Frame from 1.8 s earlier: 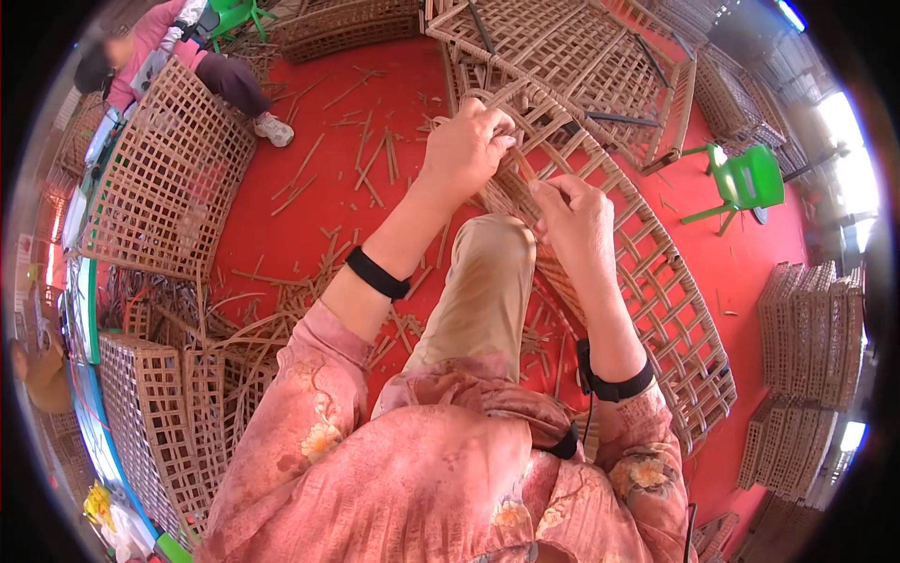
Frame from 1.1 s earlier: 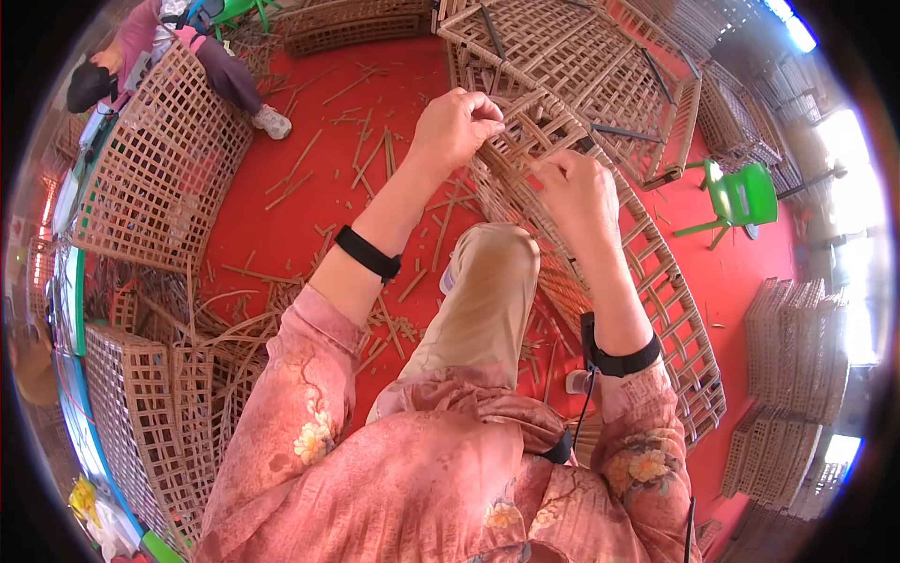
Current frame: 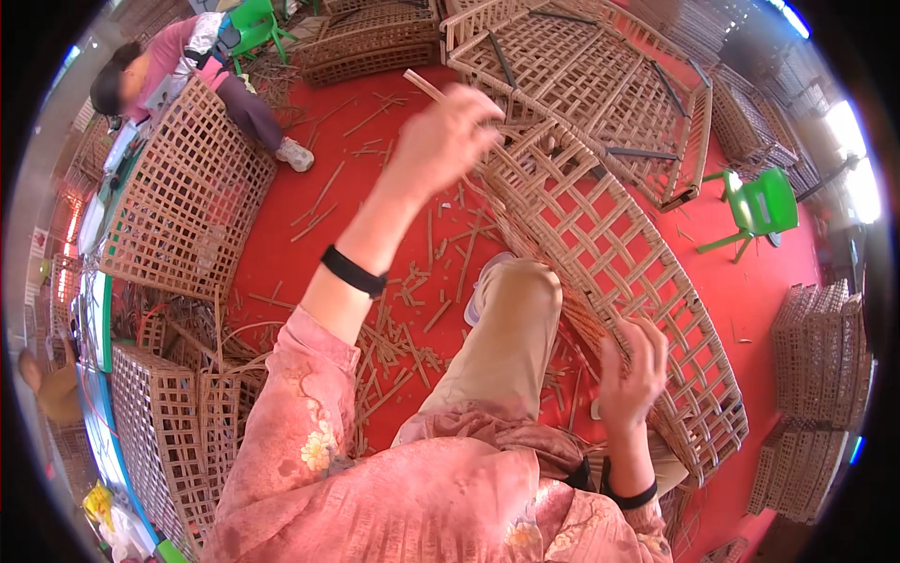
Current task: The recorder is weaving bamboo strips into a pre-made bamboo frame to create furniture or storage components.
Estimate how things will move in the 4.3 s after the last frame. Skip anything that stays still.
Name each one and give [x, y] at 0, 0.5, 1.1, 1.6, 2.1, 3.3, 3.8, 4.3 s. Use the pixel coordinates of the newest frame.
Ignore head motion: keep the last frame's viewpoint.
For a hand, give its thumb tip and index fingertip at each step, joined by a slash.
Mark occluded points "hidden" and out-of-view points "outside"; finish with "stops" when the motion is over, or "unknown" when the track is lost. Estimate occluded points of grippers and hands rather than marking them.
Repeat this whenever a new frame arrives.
long curved woven basket frame: [616, 267] [621, 282] [623, 281] [650, 291] [608, 267] [672, 317] [642, 322] [660, 307]
bamboo strip: [457, 110] [465, 117] [437, 125] [538, 169] [490, 179] hidden hidden hidden
left hand: [484, 134]/[482, 108] [473, 118]/[453, 112] [498, 149]/[492, 145] [567, 182]/[548, 170] [488, 181]/[479, 185] [355, 218]/[355, 219] [716, 342]/[716, 310] [700, 345]/[732, 306]
right hand: [607, 340]/[619, 322] [607, 348]/[629, 325] [600, 320]/[612, 295] [657, 335]/[674, 313] [658, 322]/[687, 295] [603, 336]/[653, 309] [556, 358]/[581, 332] [600, 490]/[594, 487]

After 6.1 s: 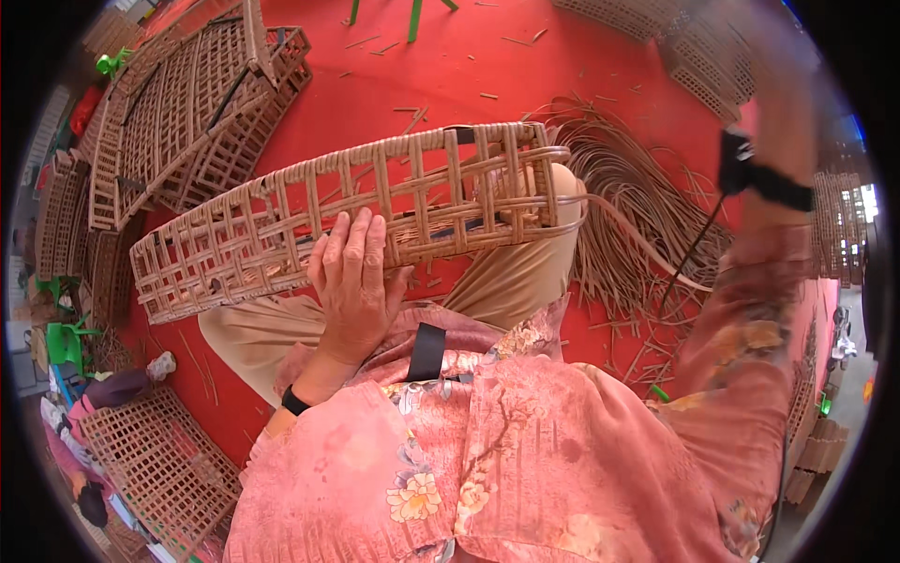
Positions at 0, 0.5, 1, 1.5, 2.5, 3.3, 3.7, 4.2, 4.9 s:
long curved woven basket frame: [366, 208] [341, 218] [362, 213] [358, 211] [376, 204] [377, 203] [355, 209] [344, 210] [319, 225]
long bamboo strip: hidden [540, 183] [563, 140] [570, 133] [554, 165] [537, 157] [555, 158] [515, 156] [491, 159]
left hand: [406, 265]/[376, 215] [490, 231]/[466, 168] [554, 145]/[533, 159] [548, 118]/[531, 131] [515, 157]/[518, 141] [521, 154]/[521, 133] [481, 151]/[487, 144] [454, 166]/[462, 150] [405, 169]/[409, 157]

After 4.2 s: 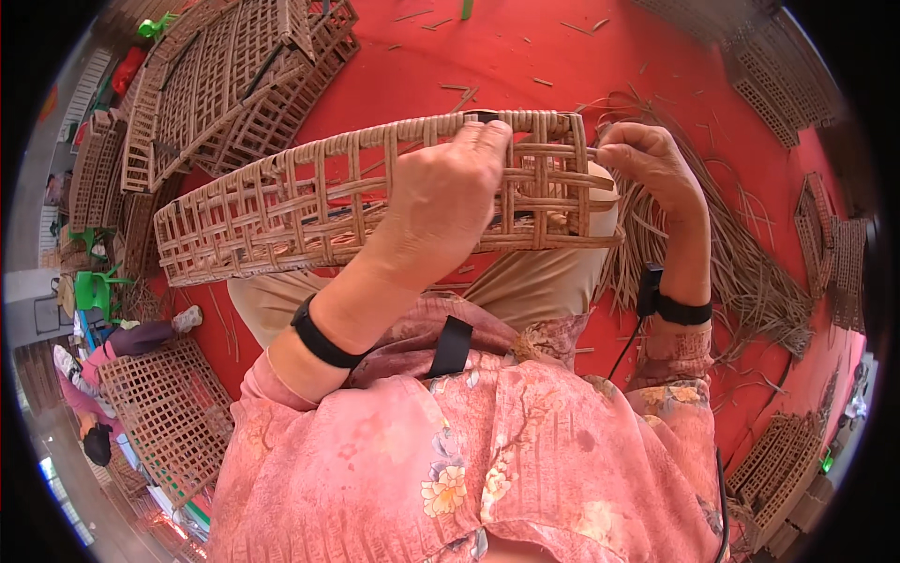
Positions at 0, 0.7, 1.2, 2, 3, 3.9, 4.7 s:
long curved woven basket frame: [368, 194] [344, 206] [330, 206] [305, 212] [335, 207] [286, 219] [305, 212]
long bamboo strip: [555, 151] [530, 151] [504, 147] [432, 167] [400, 163] [404, 163] [381, 168]
left hand: [488, 156]/[498, 140] [437, 154]/[442, 143] [413, 149]/[416, 135] [351, 145]/[354, 135] [328, 170]/[330, 160] [348, 188]/[338, 168] [297, 179]/[296, 166]
right hand: [599, 150]/[600, 159] [621, 151]/[622, 159] [601, 141]/[602, 140] [515, 209]/[519, 213] [467, 164]/[477, 166] [472, 153]/[482, 152] [450, 149]/[458, 148]

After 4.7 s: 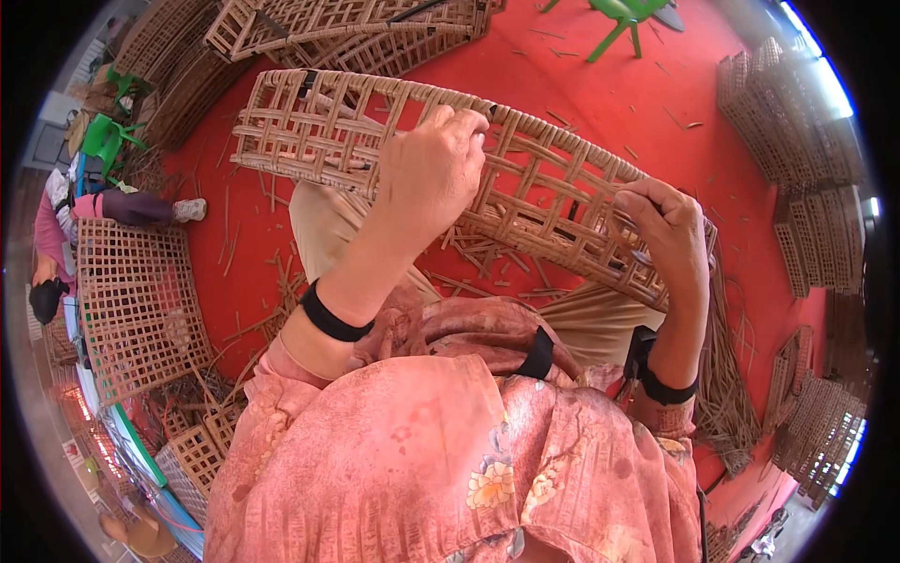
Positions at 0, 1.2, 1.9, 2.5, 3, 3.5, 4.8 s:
long curved woven basket frame: [478, 172] [460, 163] [433, 157] [460, 158] [453, 153] [447, 152] [438, 146]
long bamboo strip: [562, 176] [360, 58] [474, 113] [488, 150] [471, 144] [449, 123] [406, 110]
left hand: [478, 134]/[479, 122] [264, 42]/[257, 47] [409, 84]/[410, 83] [415, 118]/[430, 107] [400, 104]/[402, 99] [394, 107]/[393, 102] [335, 89]/[343, 81]
right hand: [623, 196]/[621, 196] [583, 158]/[582, 126] [535, 154]/[533, 174] [543, 179]/[546, 207] [525, 169]/[531, 180] [508, 136]/[513, 143] [480, 126]/[490, 131]

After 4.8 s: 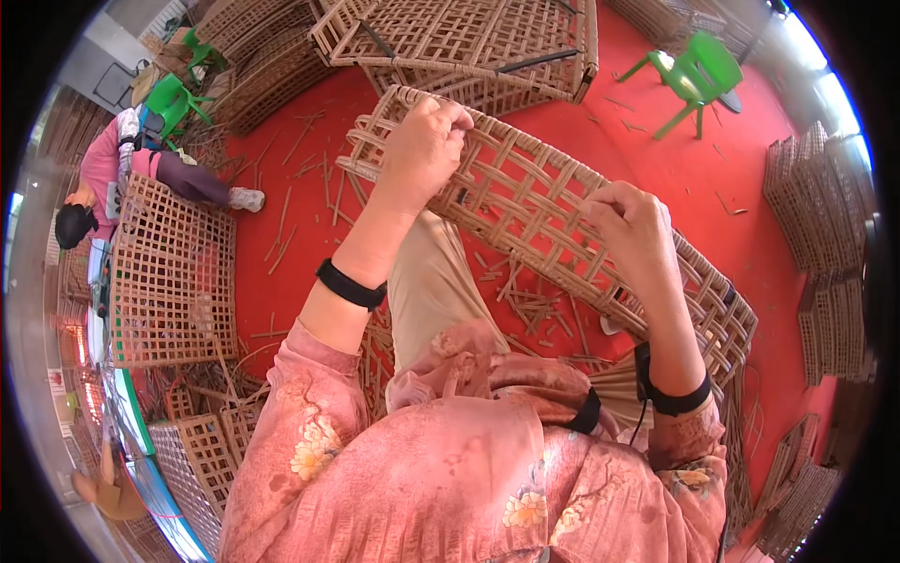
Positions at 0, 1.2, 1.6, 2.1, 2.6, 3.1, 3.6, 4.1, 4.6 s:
long curved woven basket frame: [546, 214] [545, 209] [550, 217] [551, 218] [590, 239] [583, 237] [611, 208] [628, 257] [639, 262]
long bamboo strip: [523, 172] [507, 159] [507, 159] [509, 160] [534, 177] [516, 172] [502, 167] [486, 163] [398, 137]
left hand: [456, 131]/[464, 125] [443, 117]/[446, 106] [435, 112]/[438, 96] [441, 119]/[444, 109] [415, 110]/[411, 109] [360, 88]/[366, 86] [408, 93]/[411, 94] [466, 155]/[465, 156] [213, 123]/[208, 123]
right hand: [591, 206]/[593, 211] [574, 193]/[579, 199] [572, 190]/[578, 196] [570, 190]/[577, 195] [641, 233]/[655, 215] [762, 308]/[739, 306] [796, 265]/[775, 267] [788, 290]/[774, 301] [664, 153]/[666, 129]

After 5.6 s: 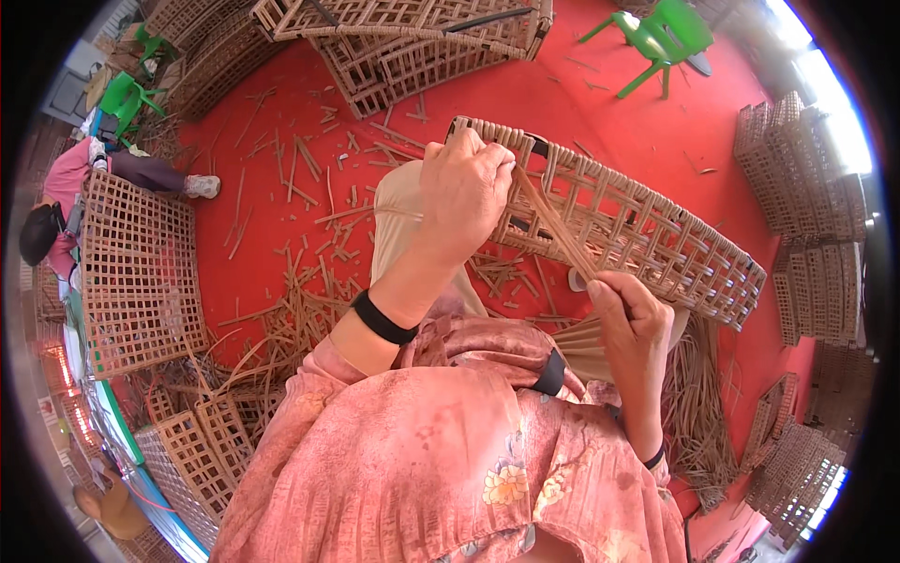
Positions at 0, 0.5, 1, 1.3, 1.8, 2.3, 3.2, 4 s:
long curved woven basket frame: [602, 222] [596, 218] [572, 212] [578, 210] [570, 206] [569, 210] [579, 224] [576, 212]
long bamboo strip: [555, 225] [549, 212] [381, 110] [333, 110] [438, 138] [345, 154] [439, 197] hidden
left hand: [509, 164]/[506, 158] [482, 163]/[482, 150] [282, 99]/[283, 95] [200, 111]/[199, 110] [448, 144]/[439, 133] [405, 133]/[401, 135] [512, 176]/[507, 177] [467, 118]/[463, 119]
right hand: [597, 286]/[597, 283] [600, 250]/[597, 251] [559, 145]/[536, 116] [523, 165]/[524, 130] [525, 283]/[524, 272] [486, 234]/[482, 217] [556, 214]/[577, 197] [715, 229]/[705, 211]

